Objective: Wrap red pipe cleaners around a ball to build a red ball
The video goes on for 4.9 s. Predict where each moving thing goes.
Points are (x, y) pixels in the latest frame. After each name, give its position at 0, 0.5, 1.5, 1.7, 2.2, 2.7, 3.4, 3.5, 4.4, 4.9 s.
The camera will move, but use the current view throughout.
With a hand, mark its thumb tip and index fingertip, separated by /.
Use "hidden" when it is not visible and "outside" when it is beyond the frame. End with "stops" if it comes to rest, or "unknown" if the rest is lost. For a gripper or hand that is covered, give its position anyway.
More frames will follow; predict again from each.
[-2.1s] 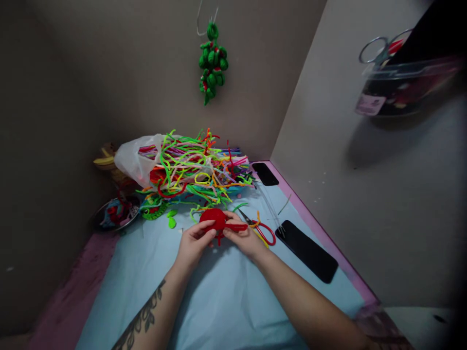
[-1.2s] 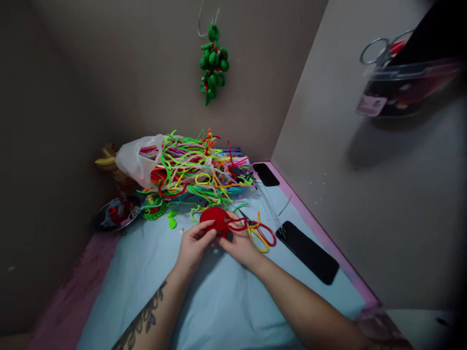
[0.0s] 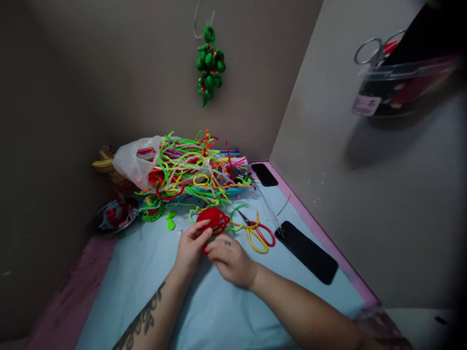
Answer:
red pipe cleaner ball: (211, 220) (211, 221) (211, 223) (210, 223) (213, 226) (210, 222) (201, 220) (202, 219) (213, 222) (218, 222)
left hand: (213, 230)/(210, 222) (214, 231)/(212, 222) (217, 235)/(214, 227) (216, 234)/(214, 227) (219, 237)/(216, 229) (216, 233)/(213, 222) (207, 226)/(205, 219) (208, 226)/(205, 219) (218, 234)/(218, 227) (220, 236)/(215, 217)
right hand: (214, 257)/(208, 265) (227, 229)/(225, 230) (226, 228)/(223, 227) (223, 230)/(221, 228) (222, 230)/(227, 236) (226, 231)/(224, 224) (256, 209)/(252, 209) (245, 214)/(244, 200) (225, 224)/(225, 226) (229, 220)/(224, 218)

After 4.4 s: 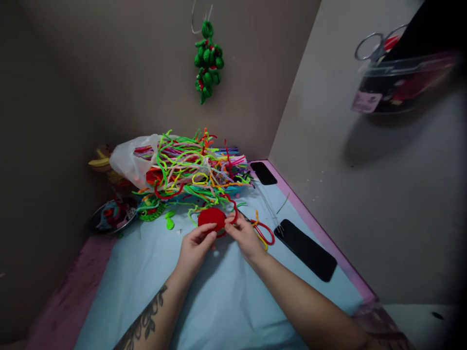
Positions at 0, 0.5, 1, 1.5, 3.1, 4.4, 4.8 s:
left hand: (217, 233)/(217, 226) (219, 235)/(213, 216) (216, 232)/(212, 220) (214, 231)/(213, 226) (214, 230)/(207, 213) (216, 234)/(215, 228) (212, 230)/(209, 225)
right hand: (224, 223)/(224, 224) (228, 219)/(223, 217) (225, 220)/(223, 222) (221, 226)/(223, 225) (231, 215)/(230, 222) (226, 225)/(223, 221) (222, 228)/(224, 226)

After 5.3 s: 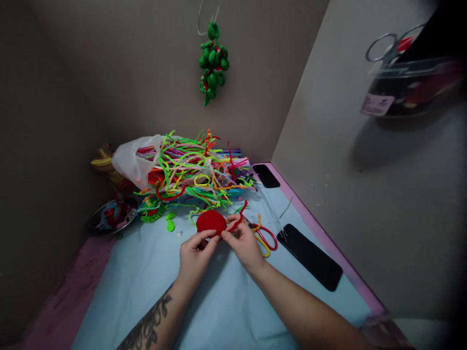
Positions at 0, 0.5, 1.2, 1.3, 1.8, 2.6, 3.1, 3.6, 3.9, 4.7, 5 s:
right hand: (223, 232)/(226, 232) (225, 227)/(228, 233) (237, 220)/(237, 208) (239, 220)/(235, 209) (240, 225)/(237, 224) (226, 236)/(226, 238) (218, 248)/(215, 232) (222, 234)/(221, 228) (217, 243)/(220, 245) (222, 235)/(222, 235) (225, 233)/(223, 232)

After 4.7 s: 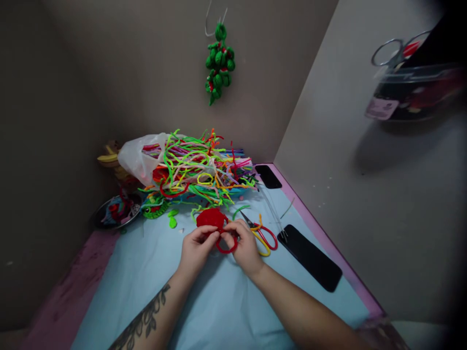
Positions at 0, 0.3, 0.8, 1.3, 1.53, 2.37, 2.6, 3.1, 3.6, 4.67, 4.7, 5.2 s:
red pipe cleaner ball: (211, 222) (213, 223) (213, 222) (215, 221) (217, 222) (216, 224) (207, 219) (217, 221) (221, 220) (218, 232) (218, 233) (222, 228)
left hand: (219, 234)/(218, 230) (221, 236)/(219, 231) (221, 236)/(220, 232) (218, 236)/(222, 230) (213, 234)/(222, 230) (221, 235)/(223, 233) (211, 228)/(213, 222) (219, 233)/(203, 211) (205, 222)/(202, 213) (206, 223)/(213, 226) (207, 224)/(213, 227) (217, 231)/(214, 224)
right hand: (224, 232)/(224, 232) (227, 231)/(225, 230) (227, 230)/(225, 229) (225, 232)/(227, 236) (225, 231)/(228, 237) (237, 220)/(235, 217) (236, 222)/(236, 219) (226, 227)/(228, 233) (234, 220)/(231, 224) (225, 235)/(224, 231) (223, 237)/(223, 232) (225, 232)/(225, 224)

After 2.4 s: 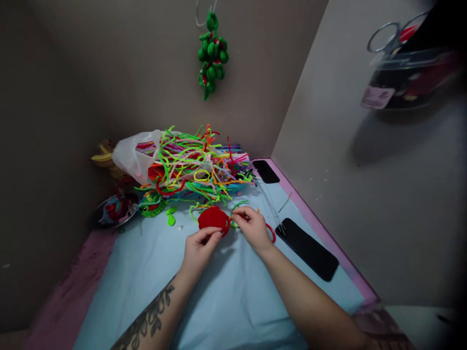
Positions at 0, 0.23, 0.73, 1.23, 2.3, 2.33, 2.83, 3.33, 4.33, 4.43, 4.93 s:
red pipe cleaner ball: (213, 221) (203, 217) (213, 218) (218, 216) (215, 229) (215, 230) (219, 224) (221, 234) (217, 222) (218, 222) (220, 230)
left hand: (218, 232)/(220, 230) (208, 225)/(210, 219) (216, 230)/(200, 209) (202, 219)/(199, 210) (203, 221)/(210, 223) (203, 221)/(210, 224) (214, 227)/(211, 221) (213, 233)/(212, 228) (215, 229)/(211, 216) (215, 230)/(212, 216) (217, 234)/(217, 219)
right hand: (234, 216)/(232, 213) (233, 218)/(233, 215) (223, 223)/(225, 229) (231, 216)/(228, 220) (222, 232)/(221, 228) (221, 233)/(220, 228) (222, 228)/(222, 221) (224, 240)/(219, 212) (232, 217)/(232, 209) (228, 220)/(227, 212) (225, 228)/(226, 230)

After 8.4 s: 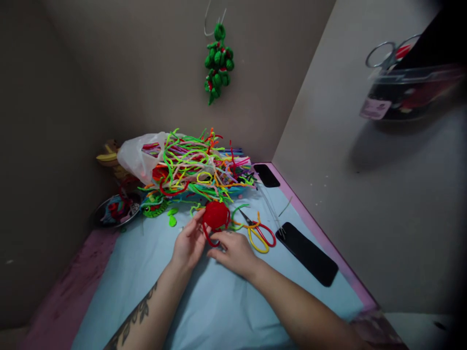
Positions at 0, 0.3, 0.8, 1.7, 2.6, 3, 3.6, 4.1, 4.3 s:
left hand: (199, 218)/(203, 210) (209, 226)/(216, 214) (214, 223)/(210, 216) (216, 228)/(204, 208) (212, 225)/(205, 213) (220, 230)/(213, 212) (218, 232)/(214, 214) (222, 233)/(217, 216) (223, 233)/(217, 218)
right hand: (206, 255)/(208, 242) (214, 239)/(217, 245) (229, 230)/(230, 237) (224, 231)/(220, 231) (228, 230)/(220, 229) (228, 229)/(221, 228) (224, 232)/(220, 235) (226, 227)/(226, 228) (225, 228)/(224, 228)

